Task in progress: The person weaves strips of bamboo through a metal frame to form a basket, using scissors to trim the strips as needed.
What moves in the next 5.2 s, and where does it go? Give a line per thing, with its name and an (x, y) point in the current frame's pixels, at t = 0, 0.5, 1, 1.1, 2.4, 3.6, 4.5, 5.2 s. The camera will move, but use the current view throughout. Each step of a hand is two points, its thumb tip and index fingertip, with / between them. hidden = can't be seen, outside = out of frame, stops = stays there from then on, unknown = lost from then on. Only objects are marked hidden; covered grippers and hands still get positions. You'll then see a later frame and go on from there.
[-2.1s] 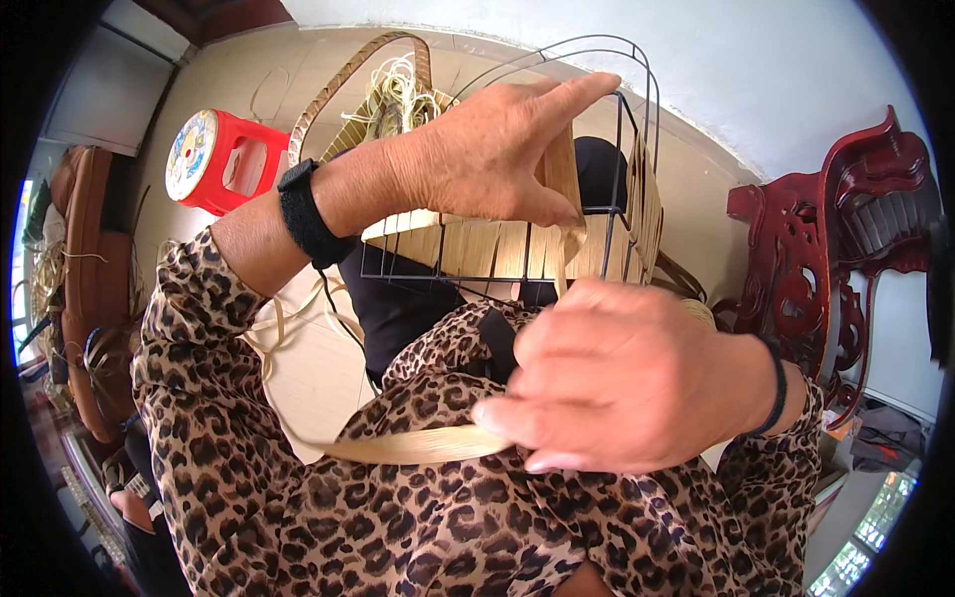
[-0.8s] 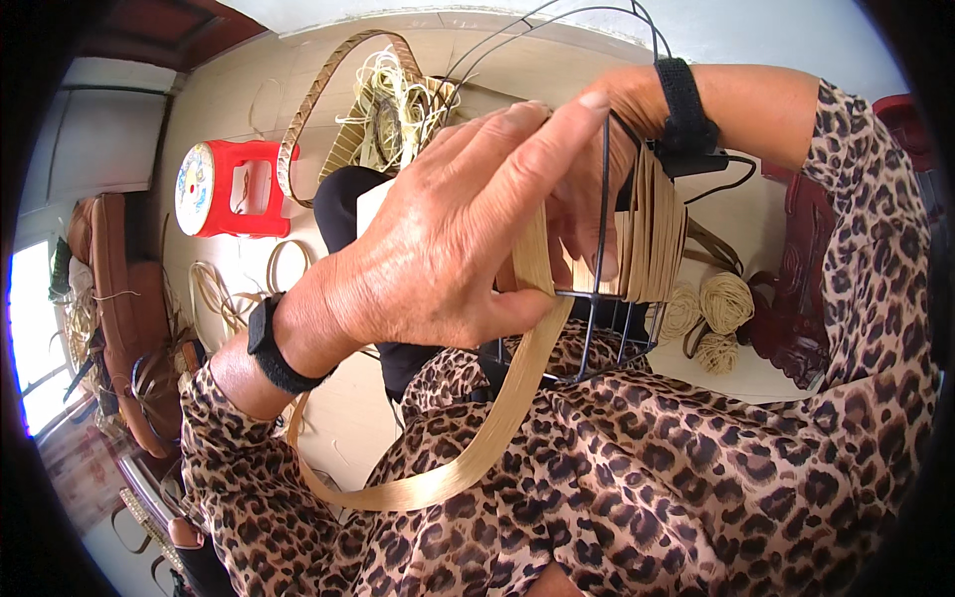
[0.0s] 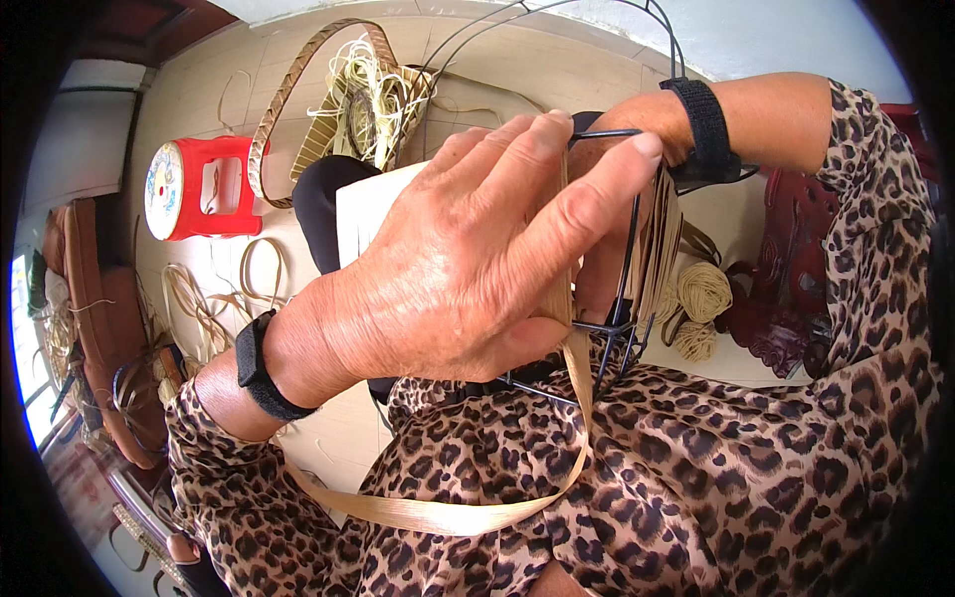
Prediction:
partly woven black wire basket frame: (515, 246) (509, 247) (515, 228) (519, 224) (509, 168) (554, 85) (753, 52) (730, 63)
long flat tan bamboo strip: (477, 518) (491, 484) (492, 473) (491, 460) (485, 341) (481, 263) (475, 265) (497, 191)
left hand: (532, 300)/(640, 135) (542, 292)/(646, 148) (564, 259)/(576, 36) (570, 264)/(569, 29) (387, 397)/(417, 345) (406, 308)/(407, 316) (330, 363)/(327, 362) (277, 416)/(284, 428)
right hand: (607, 229)/(579, 230) (605, 226)/(583, 227) (570, 93)/(555, 134) (567, 74)/(559, 110) (631, 114)/(638, 123) (680, 77)/(675, 78) (828, 68)/(825, 71) (807, 84)/(798, 74)

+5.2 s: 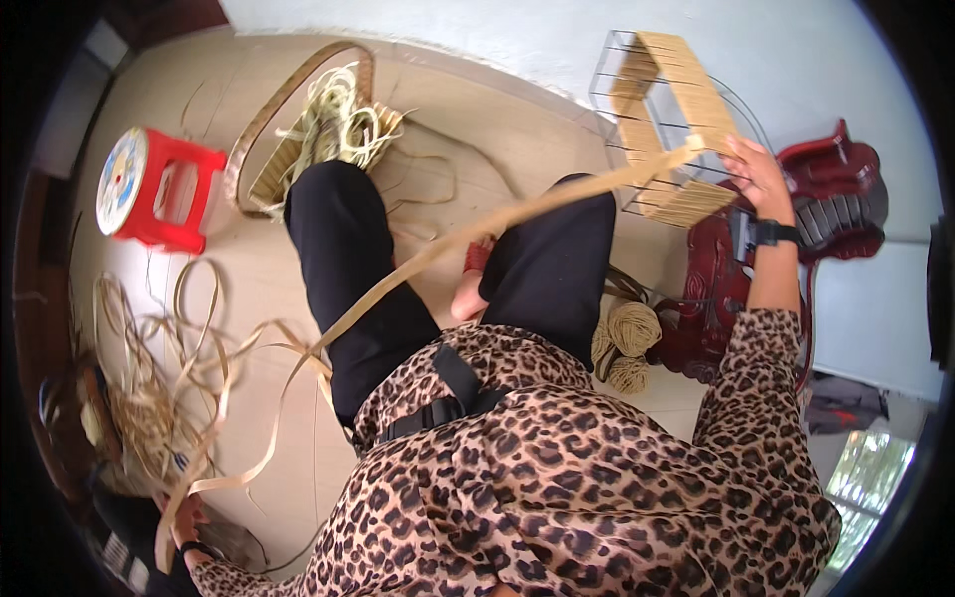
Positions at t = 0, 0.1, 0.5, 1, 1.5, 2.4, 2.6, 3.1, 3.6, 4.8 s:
partly woven black wire basket frame: (671, 122) (671, 124) (620, 96) (482, 159) (470, 214) (475, 229) (475, 229) (470, 226) (469, 216) (553, 173)
long flat tan bamboo strip: (433, 251) (424, 231) (395, 259) (350, 358) (404, 330) (465, 235) (468, 230) (468, 225) (392, 215) (405, 370)
left hand: (199, 463)/(206, 477) (191, 458)/(200, 472) (186, 468)/(198, 470) (200, 492)/(204, 492) (183, 321)/(180, 310) (553, 188)/(523, 186) (554, 187)/(528, 189) (547, 179)/(521, 183) (506, 164)/(497, 174) (265, 451)/(265, 450)
right hand: (743, 135)/(735, 128) (735, 126)/(727, 127) (714, 104)/(702, 105) (580, 153)/(575, 159) (549, 199)/(546, 204) (541, 205)/(542, 206) (542, 202)/(545, 203) (548, 178)/(543, 187) (496, 174)/(500, 180) (649, 153)/(639, 157)

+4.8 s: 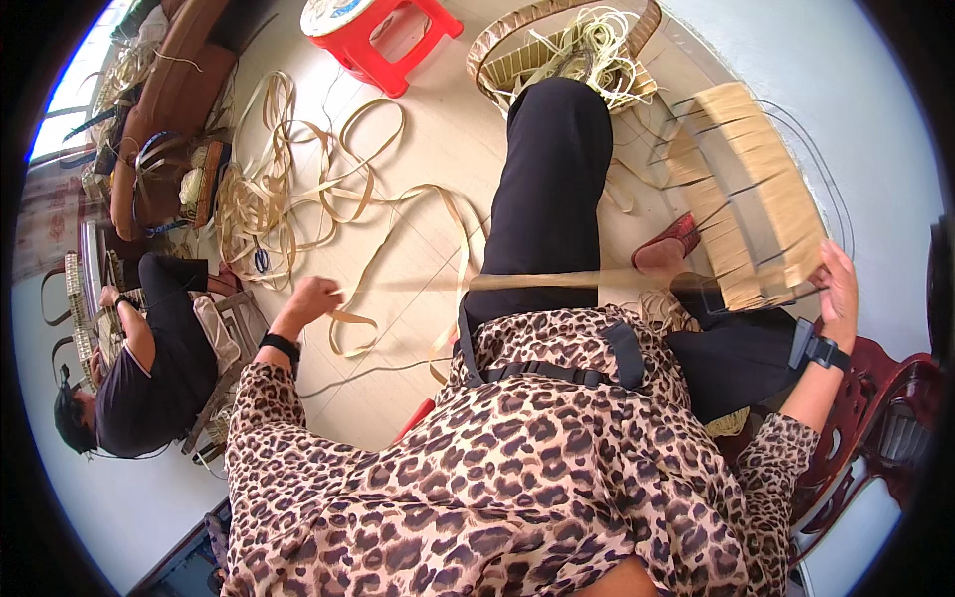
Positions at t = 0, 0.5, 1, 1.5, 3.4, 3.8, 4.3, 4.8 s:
partly woven black wire basket frame: (746, 194) (815, 227) (794, 211) (770, 221) (753, 249) (757, 217) (744, 261) (750, 296)
long flat tan bamboo strip: (522, 281) (531, 336) (500, 262) (539, 214) (593, 80) (645, 220) (439, 196) (462, 236)
left hand: (347, 288)/(347, 287) (269, 363)/(276, 366) (383, 165)/(403, 171) (447, 222)/(445, 235) (679, 58)/(699, 66) (831, 325)/(829, 337) (489, 188)/(493, 170) (411, 215)/(403, 190)
right hand: (827, 234)/(817, 231) (861, 273)/(854, 271) (869, 260)/(862, 258) (856, 263)/(849, 264) (824, 313)/(811, 312) (807, 325)/(795, 322) (808, 334)/(795, 330) (809, 361)/(797, 356)

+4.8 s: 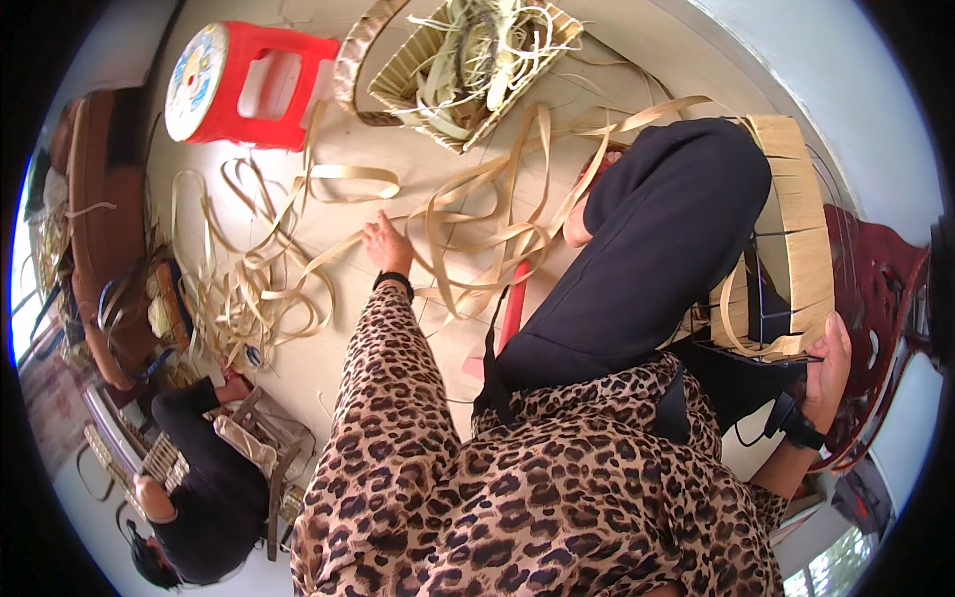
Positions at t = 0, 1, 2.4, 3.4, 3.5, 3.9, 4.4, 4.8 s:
partly woven black wire basket frame: (776, 236) (776, 241) (784, 233) (779, 211) (772, 207) (778, 218) (785, 233) (766, 219)
long flat tan bamboo strip: (470, 224) (469, 229) (484, 158) (565, 157) (602, 158) (478, 139) (480, 142) (380, 218)
left hand: (412, 223)/(392, 201) (422, 252)/(419, 248) (434, 192)/(432, 166) unknown
right hand: (837, 304)/(826, 294) (832, 310)/(821, 298) (835, 313)/(823, 300) (832, 286)/(819, 273) (829, 283)/(817, 270) (833, 297)/(823, 285) (838, 313)/(824, 298) (829, 298)/(815, 282)

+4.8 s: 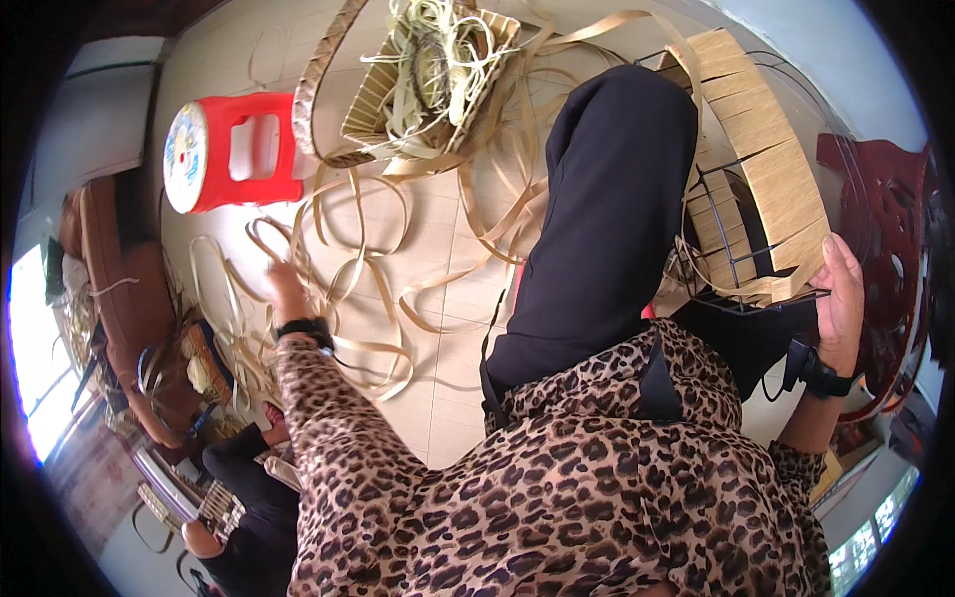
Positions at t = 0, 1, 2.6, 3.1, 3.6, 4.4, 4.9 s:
partly woven black wire basket frame: (743, 172) (731, 157) (739, 168) (726, 151) (730, 148) (723, 155) (718, 169)
long flat tan bamboo strip: (366, 261) (484, 168) (396, 181) (400, 160) (408, 119) (653, 108) (668, 253)
left hand: (302, 175)/(300, 176) (505, 55)/(511, 65) (365, 229)/(370, 237) unknown
right hand: (835, 234)/(817, 222) (816, 218)/(801, 205) (819, 215)/(803, 202) (809, 202)/(795, 190) (811, 199)/(794, 186) (810, 229)/(791, 216) (804, 257)/(790, 255)

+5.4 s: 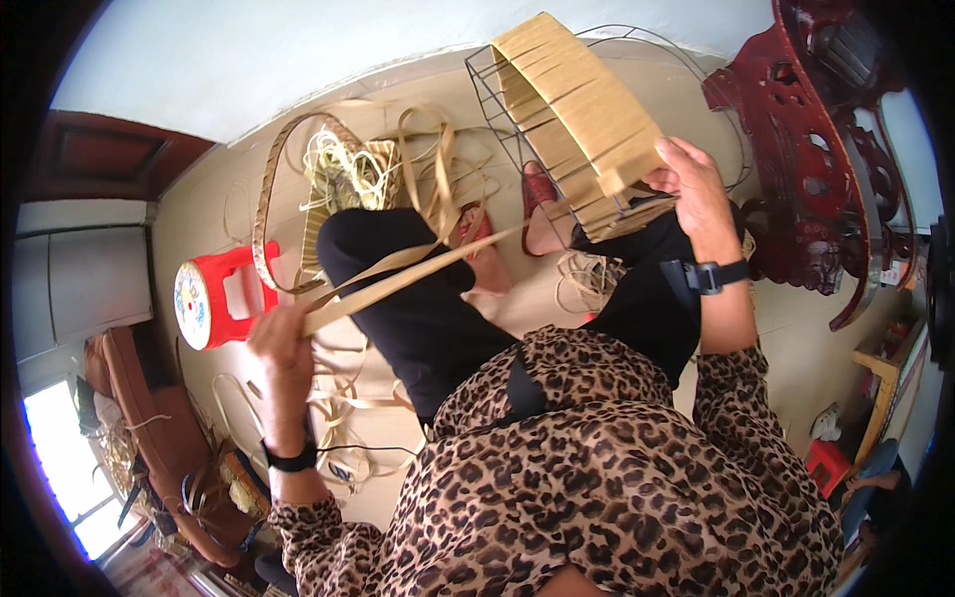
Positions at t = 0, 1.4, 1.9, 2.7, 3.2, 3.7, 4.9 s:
partly woven black wire basket frame: (570, 127) (531, 137) (493, 185) (486, 196) (495, 217) (464, 157) (412, 219)
long flat tan bamboo strip: (395, 281) (384, 340) (397, 354) (389, 343) (375, 347) (459, 304) (414, 344)
left hand: (324, 315)/(313, 295) (572, 199)/(558, 202) (558, 252)/(561, 272) (547, 276)/(547, 281) (542, 289)/(544, 295) (480, 254)/(481, 271) (432, 302)/(439, 308)
right hand: (670, 130)/(655, 129) (636, 140)/(621, 143) (598, 179)/(589, 190) (589, 198)/(581, 206) (591, 213)/(580, 220) (539, 171)/(534, 185) (472, 218)/(461, 235)

